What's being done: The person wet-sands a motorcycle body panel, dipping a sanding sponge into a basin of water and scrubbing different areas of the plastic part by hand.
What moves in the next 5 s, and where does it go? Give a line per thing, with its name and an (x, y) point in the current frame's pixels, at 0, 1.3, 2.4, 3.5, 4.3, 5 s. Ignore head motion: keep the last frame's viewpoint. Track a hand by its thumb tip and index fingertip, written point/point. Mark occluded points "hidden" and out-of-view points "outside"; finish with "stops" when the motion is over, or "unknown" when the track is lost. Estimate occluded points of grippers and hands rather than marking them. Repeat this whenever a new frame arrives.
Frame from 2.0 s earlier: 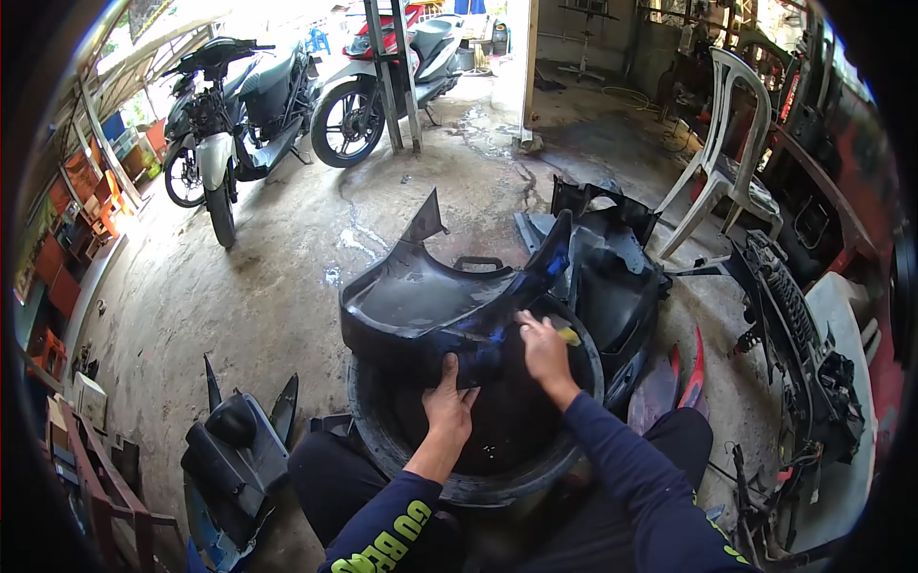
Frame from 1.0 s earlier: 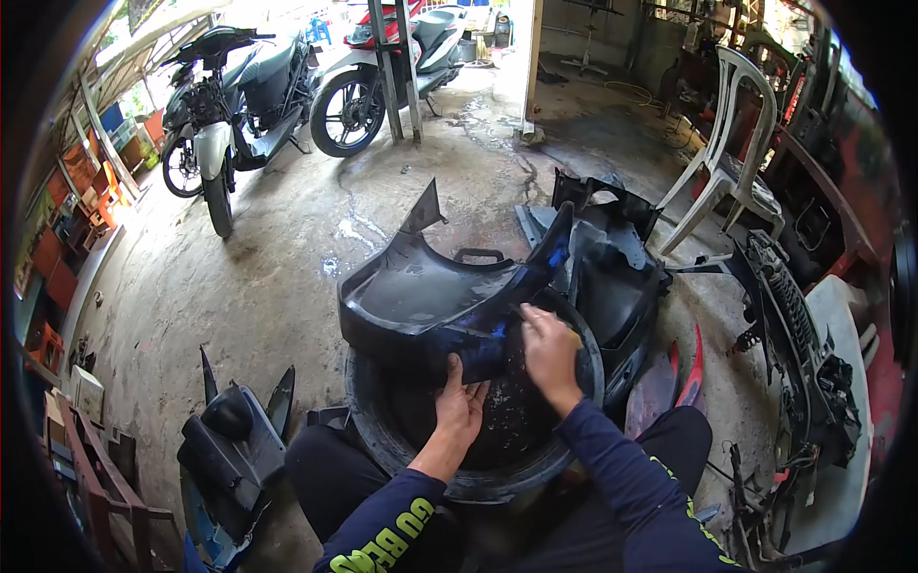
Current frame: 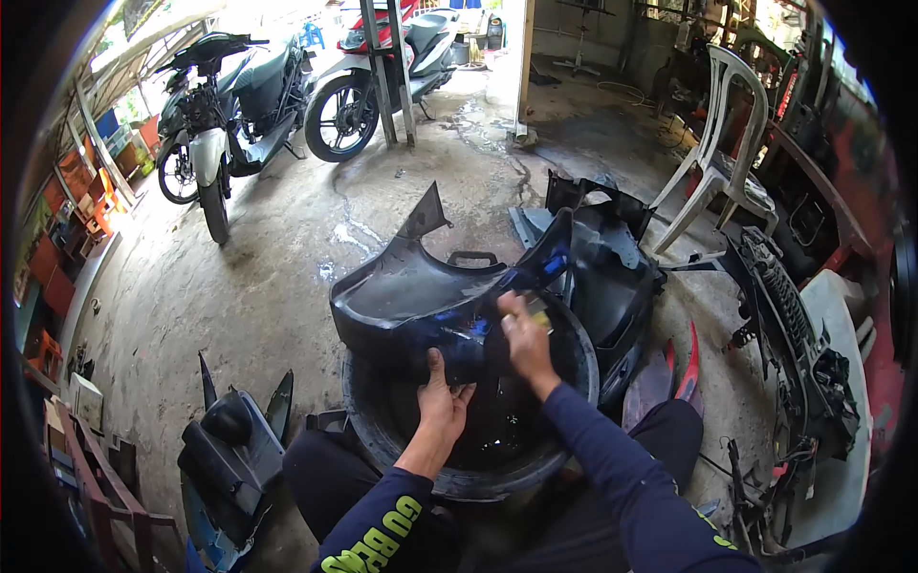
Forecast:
yellow and grey sanding sponge: (534, 312) (491, 318) (504, 316) (513, 286) (495, 300) (534, 281)
left hand: (432, 348)/(452, 355) (441, 356)/(460, 359) (473, 365)/(478, 364) (511, 374)/(504, 352) (509, 357)/(503, 340) (514, 358)/(511, 344)
right hand: (508, 315)/(506, 296) (471, 349)/(458, 327) (478, 345)/(468, 325) (482, 319)/(473, 283) (470, 328)/(463, 297) (536, 282)/(525, 291)

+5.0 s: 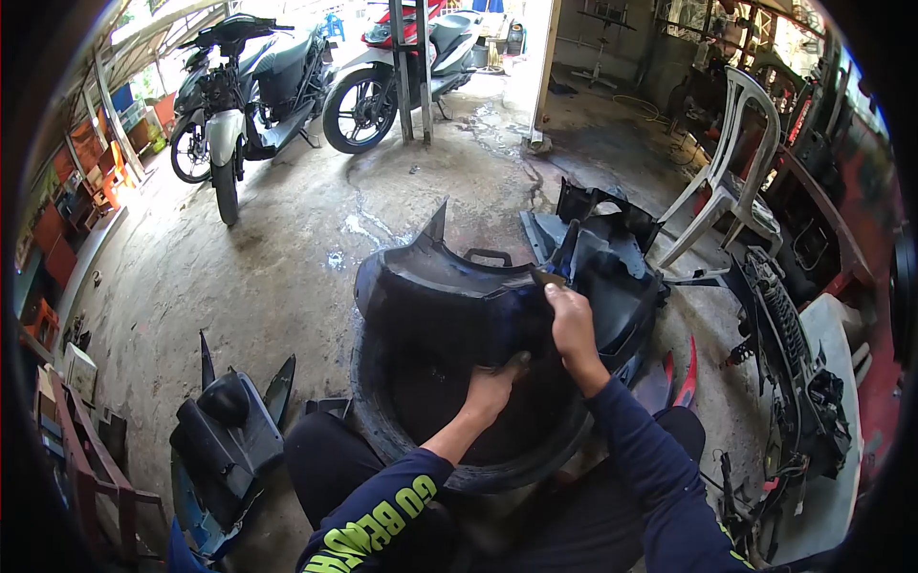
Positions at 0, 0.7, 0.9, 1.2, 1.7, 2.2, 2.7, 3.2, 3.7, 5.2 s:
yellow and grey sanding sponge: (549, 281) (519, 280) (511, 299) (536, 301) (557, 296) (553, 297) (557, 298) (551, 310) hidden (507, 263)
left hand: (524, 355)/(521, 340) (517, 349)/(510, 327) (511, 348)/(506, 327) (499, 336)/(503, 323) (463, 300)/(516, 300) (456, 303)/(506, 304) (453, 307)/(505, 311) (456, 309)/(506, 312) (457, 310)/(490, 310) (476, 312)/(484, 308)
right hand: (552, 281)/(540, 289) (482, 309)/(477, 281) (480, 327)/(474, 291) (499, 331)/(493, 296) (513, 327)/(509, 292) (508, 327)/(507, 294) (512, 331)/(514, 296) (504, 339)/(507, 304) (519, 380)/(520, 379) (496, 273)/(502, 254)

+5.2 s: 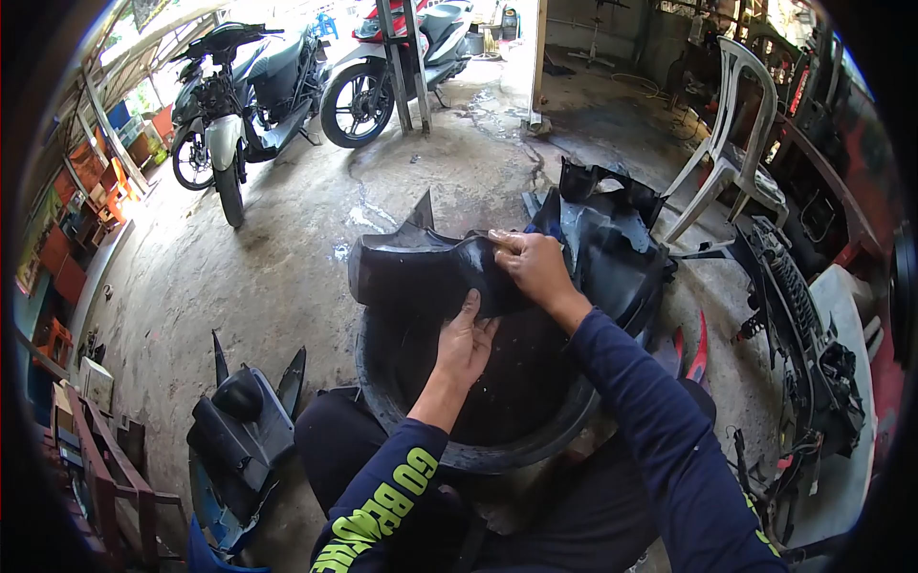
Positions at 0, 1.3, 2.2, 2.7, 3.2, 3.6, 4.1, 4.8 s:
black and blue motorcycle body panel: (448, 271) (441, 270) (441, 269) (446, 268) (461, 278) (459, 287) (453, 285) (441, 285)
yellow and grey sanding sponge: (501, 239) (495, 237) (559, 271) (531, 249) (573, 290) (548, 297) (558, 272) (552, 275)
left hand: (472, 289)/(481, 286) (468, 289)/(479, 285) (453, 292)/(468, 288) (471, 291)/(492, 281) (479, 306)/(502, 305) (465, 343)/(445, 312) (444, 344)/(450, 275) (474, 353)/(461, 288)
right hand: (490, 249)/(495, 231) (495, 243)/(501, 240) (548, 273)/(548, 275) (487, 290)/(492, 251) (531, 284)/(545, 258) (520, 300)/(527, 299) (536, 272)/(541, 263) (522, 274)/(522, 257)

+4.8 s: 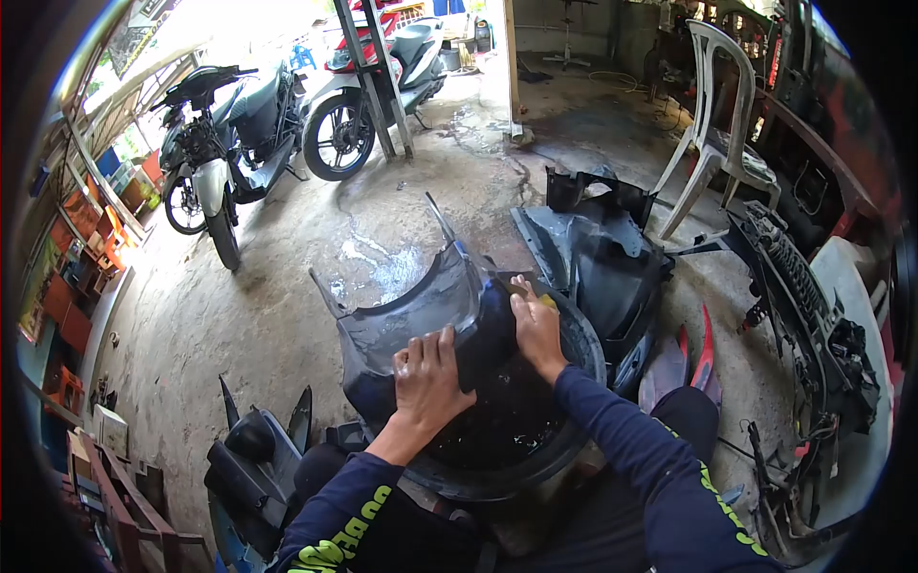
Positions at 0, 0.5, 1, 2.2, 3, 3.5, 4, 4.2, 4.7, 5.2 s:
yellow and grey sanding sponge: (539, 298) (539, 296) (524, 296) (517, 304) (504, 308) (502, 309) (506, 312) (507, 305) (518, 304) (521, 305)
left hand: (468, 385)/(446, 324) (464, 384)/(443, 322) (460, 383)/(438, 320) (454, 385)/(435, 323) (450, 380)/(429, 319) stops
right hand: (508, 301)/(507, 283) (500, 303)/(498, 280) (488, 313)/(488, 285) (485, 311)/(488, 287) (481, 315)/(478, 293) (485, 312)/(486, 286) (486, 322)/(487, 293) (486, 322)/(489, 294) (488, 312)/(491, 287) (488, 313)/(490, 290)

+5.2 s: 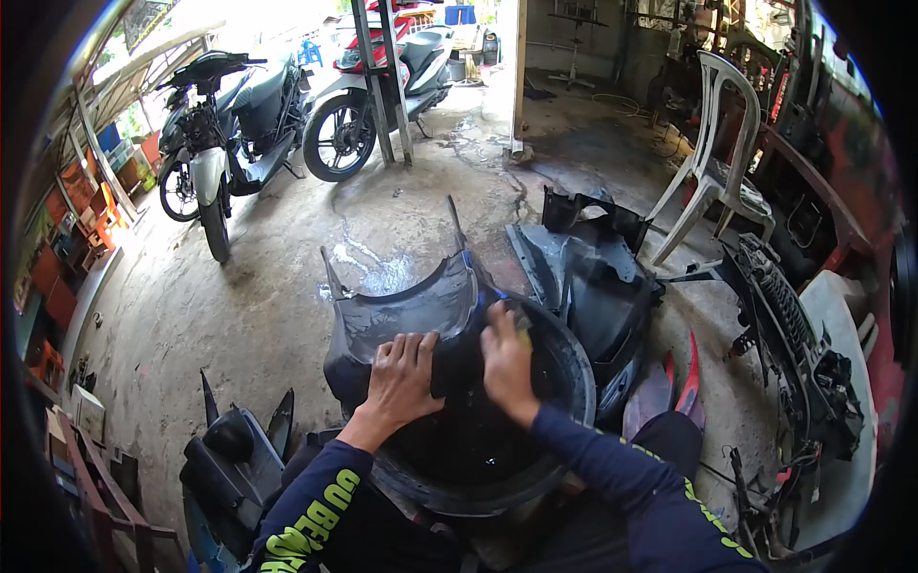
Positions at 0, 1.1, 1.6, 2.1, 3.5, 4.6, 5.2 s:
black and blue motorcycle body panel: (419, 324) (425, 320) (418, 322) (420, 320) (422, 322) (425, 316) (432, 311)
yellow and grey sanding sponge: (518, 325) (518, 305) (512, 318) (498, 320) (521, 322) (515, 324) (526, 330)
left hand: (439, 392)/(432, 332) (430, 384)/(415, 320) (434, 389)/(422, 325) (430, 386)/(419, 323) (438, 388)/(431, 325) (442, 388)/(435, 324) (446, 382)/(439, 317)
right hand: (485, 331)/(488, 308) (512, 307)/(513, 295) (483, 324)/(488, 296) (479, 330)/(482, 301) (482, 327)/(486, 299) (487, 328)/(489, 300) (500, 333)/(508, 312)

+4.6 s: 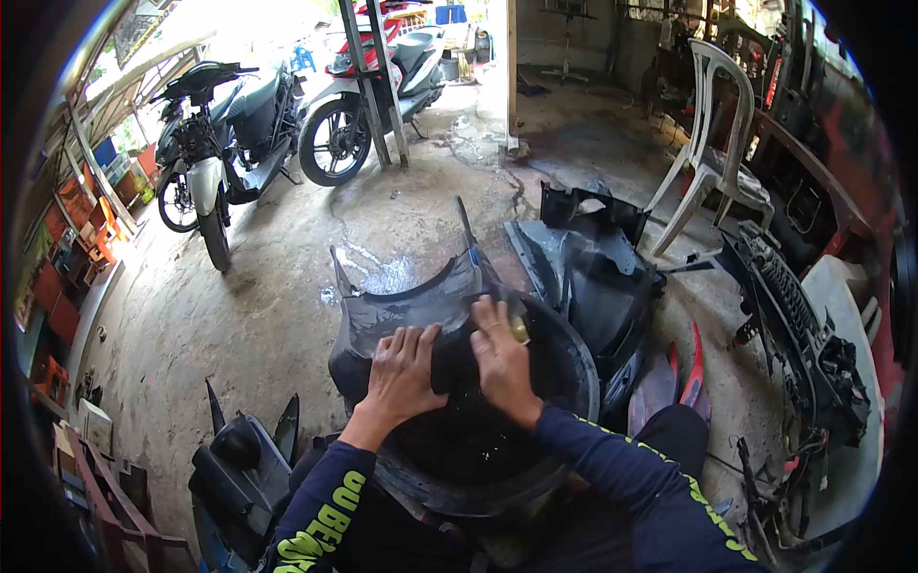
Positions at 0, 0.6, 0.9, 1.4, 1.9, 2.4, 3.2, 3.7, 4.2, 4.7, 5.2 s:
yellow and grey sanding sponge: (514, 321) (525, 326) (536, 332) (539, 331) (539, 324) (530, 317) (526, 323) (538, 306) (528, 314) (534, 308) hidden
left hand: (442, 388)/(433, 324) (446, 382)/(436, 317) (442, 376)/(427, 310) (441, 372)/(424, 304) (441, 374)/(426, 307) (449, 377)/(435, 311) (454, 377)/(444, 313) (457, 381)/(450, 320) stops
right hand: (485, 326)/(486, 298) (499, 331)/(506, 310) (504, 337)/(509, 314) (510, 333)/(517, 310) (510, 333)/(515, 305) (497, 319)/(501, 295) (486, 335)/(490, 302) (498, 318)/(496, 291) (489, 330)/(484, 303) (503, 324)/(508, 298) (515, 331)/(520, 310)

